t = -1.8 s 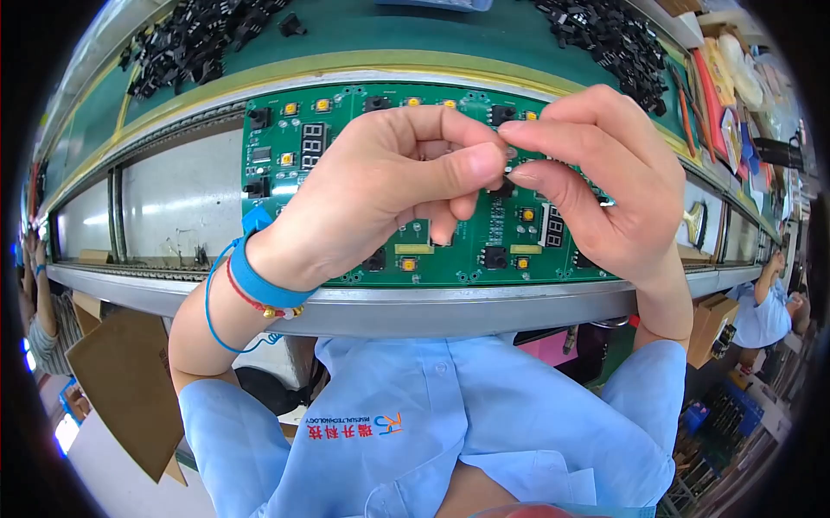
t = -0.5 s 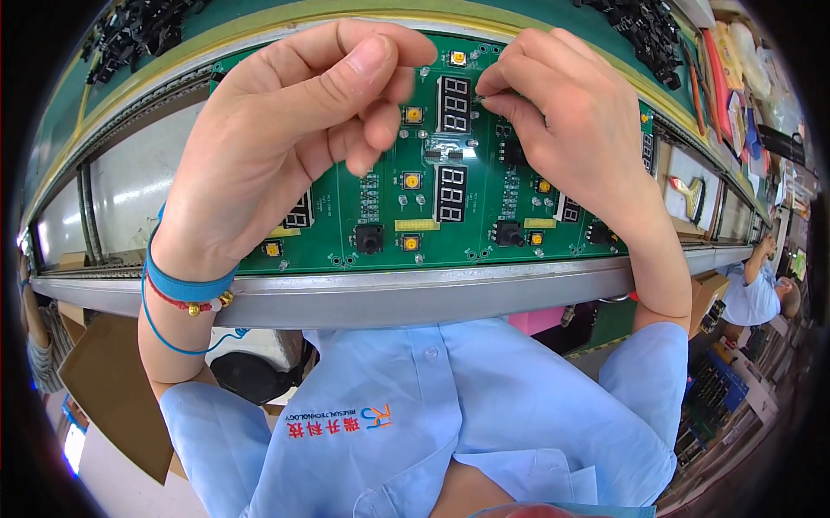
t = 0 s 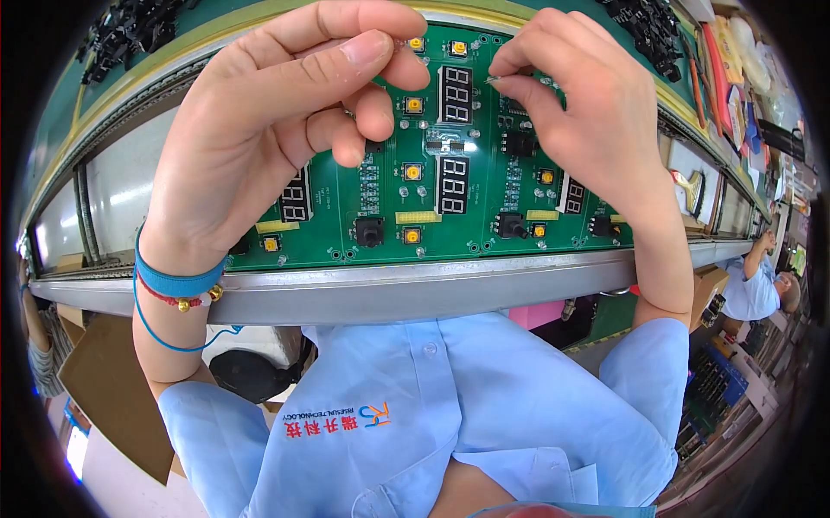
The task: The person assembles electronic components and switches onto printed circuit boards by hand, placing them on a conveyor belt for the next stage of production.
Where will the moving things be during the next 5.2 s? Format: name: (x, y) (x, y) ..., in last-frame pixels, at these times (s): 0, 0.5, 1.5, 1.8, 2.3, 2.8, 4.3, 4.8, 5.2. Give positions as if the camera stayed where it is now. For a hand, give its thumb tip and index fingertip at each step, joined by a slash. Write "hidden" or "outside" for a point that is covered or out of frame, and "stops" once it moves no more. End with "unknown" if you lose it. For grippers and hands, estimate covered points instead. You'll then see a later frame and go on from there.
handful of clear LEDs: hidden (391, 35) (281, 81) (248, 101) (201, 79) (194, 94) hidden hidden hidden
small clear LED: hidden hidden (422, 38) (421, 32) (366, 70) (303, 91) hidden hidden hidden
left hand: (335, 39)/(392, 22) (337, 38)/(389, 20) (373, 15)/(414, 46) outside/(364, 9) (198, 8)/(289, 4) (176, 8)/(267, 4) unknown
right hand: (517, 80)/(529, 66) (509, 87)/(518, 85) (430, 46)/(419, 3) (432, 37)/(424, 16) (381, 64)/(388, 50) (306, 96)/(323, 74) (458, 330)/(460, 322) (440, 324)/(443, 314) (438, 330)/(436, 325)

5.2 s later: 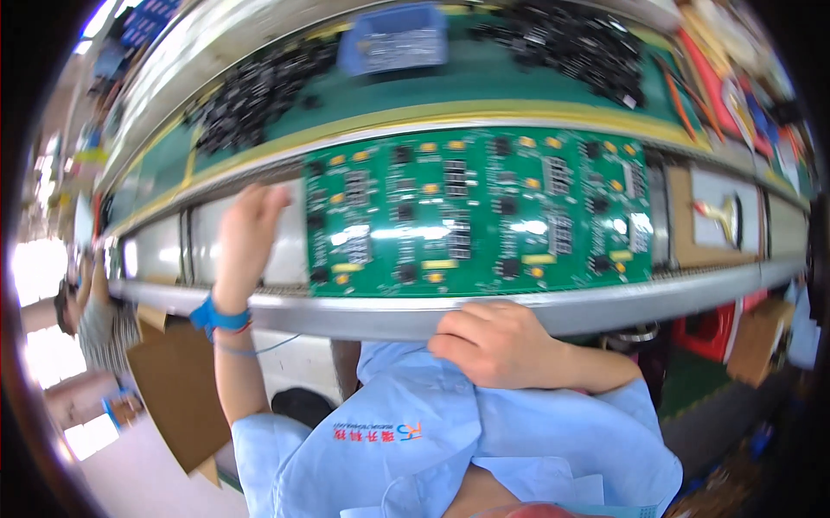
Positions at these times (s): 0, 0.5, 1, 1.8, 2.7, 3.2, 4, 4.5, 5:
green circuit board panel: (480, 212) (504, 196) (578, 189) (712, 191) (727, 223) stops
left hand: (282, 193)/(280, 205) (380, 192)/(359, 205) (449, 194)/(423, 189) (363, 200)/(359, 195) (371, 204)/(370, 200) (375, 206)/(376, 200) (359, 196)/(359, 191) stops
right hand: (451, 357)/(448, 351) (399, 327)/(373, 314) (486, 266)/(469, 235) (676, 223)/(674, 220) unknown

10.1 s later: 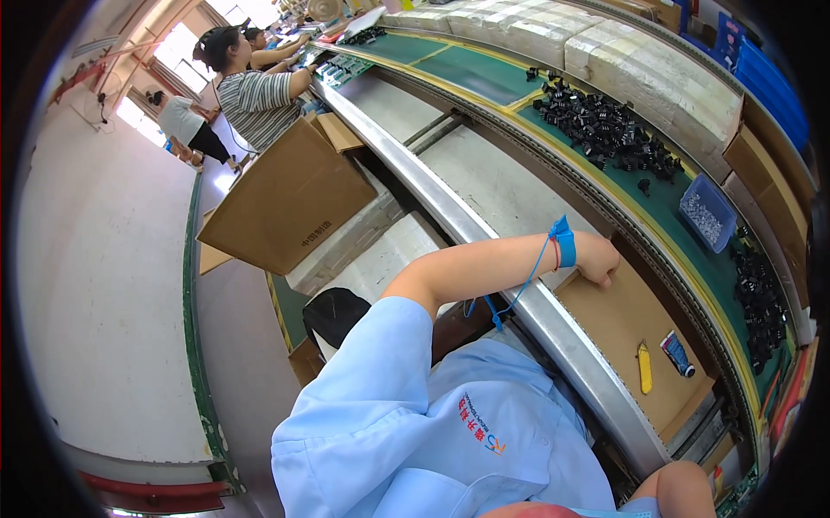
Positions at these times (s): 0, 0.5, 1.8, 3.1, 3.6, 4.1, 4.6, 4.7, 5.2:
green circuit board panel: (345, 67) (345, 67) (422, 125) (586, 287) stops
small clear LED: hidden hidden hidden (719, 331) (704, 348) (700, 347) (693, 343) stops
left hand: (604, 288)/(602, 279) (605, 289)/(605, 279) (385, 108)/(368, 108) (701, 224)/(700, 211) (708, 213)/(706, 209) (727, 195)/(730, 209) (679, 322)/(679, 334) (679, 323)/(679, 333) (683, 315)/(682, 321)

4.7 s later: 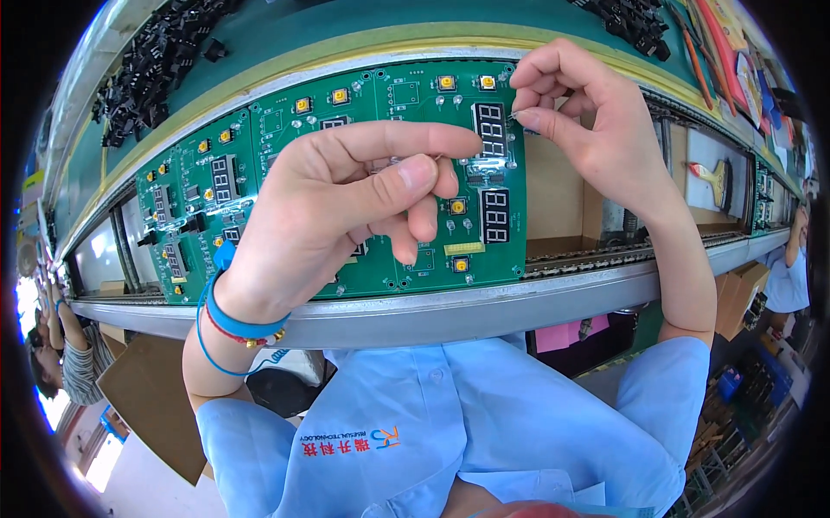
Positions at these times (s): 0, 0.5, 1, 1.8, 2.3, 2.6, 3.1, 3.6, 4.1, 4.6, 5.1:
handful of clear LEDs: (389, 163) (401, 152) (379, 165) hidden hidden hidden (272, 137) (237, 158) (212, 175) (192, 190) (145, 227)
small clear LED: hidden hidden hidden (366, 152) (382, 113) (387, 122) (383, 126) hidden hidden hidden hidden
small clear LED: hidden hidden hidden hidden hidden hidden hidden (283, 144) (265, 164) (254, 144) (266, 139)
left hand: (428, 155)/(461, 143) (420, 137)/(442, 127) (415, 153)/(443, 153) (324, 160)/(376, 149) (238, 135)/(289, 126) (252, 147)/(305, 116) (250, 144)/(297, 107) (258, 150)/(295, 147) (237, 162)/(284, 149) (163, 146)/(208, 114) (119, 215)/(131, 156)
right hand: (526, 111)/(520, 88) (529, 119)/(515, 82) (534, 118)/(503, 96) (382, 148)/(361, 121) (394, 113)/(391, 99) (402, 114)/(398, 105) (400, 114)/(394, 111) (396, 105)/(390, 90) (274, 155)/(245, 140) (256, 140)/(254, 128) (273, 132)/(264, 128)

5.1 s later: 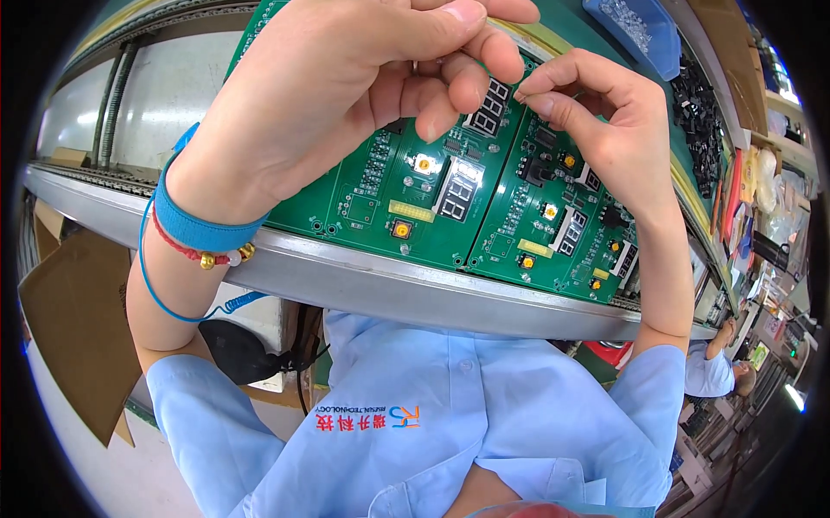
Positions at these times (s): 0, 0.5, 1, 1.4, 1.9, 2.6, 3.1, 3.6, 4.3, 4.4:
handful of clear LEDs: (418, 65) hidden hidden hidden (424, 98) (407, 74) hidden hidden hidden hidden
small clear LED: hidden hidden (549, 91) (552, 100) (539, 115) (522, 114) hidden hidden hidden hidden
small clear LED: hidden hidden hidden hidden hidden hidden hidden (524, 73) (453, 61) (419, 61)
left hand: outside outside (523, 70)/(532, 110) (536, 79)/(524, 126) (487, 28)/(526, 75) (485, 3)/(504, 44) (524, 46)/(546, 58) (542, 54)/(540, 56) outside unknown
right hand: (535, 101)/(528, 89) (535, 101)/(527, 90) (587, 100)/(579, 82) (567, 107)/(570, 78) (550, 116)/(562, 98) (536, 118)/(543, 102) (544, 113)/(537, 86) (540, 82)/(533, 59) (472, 70)/(475, 54) (441, 73)/(450, 48)

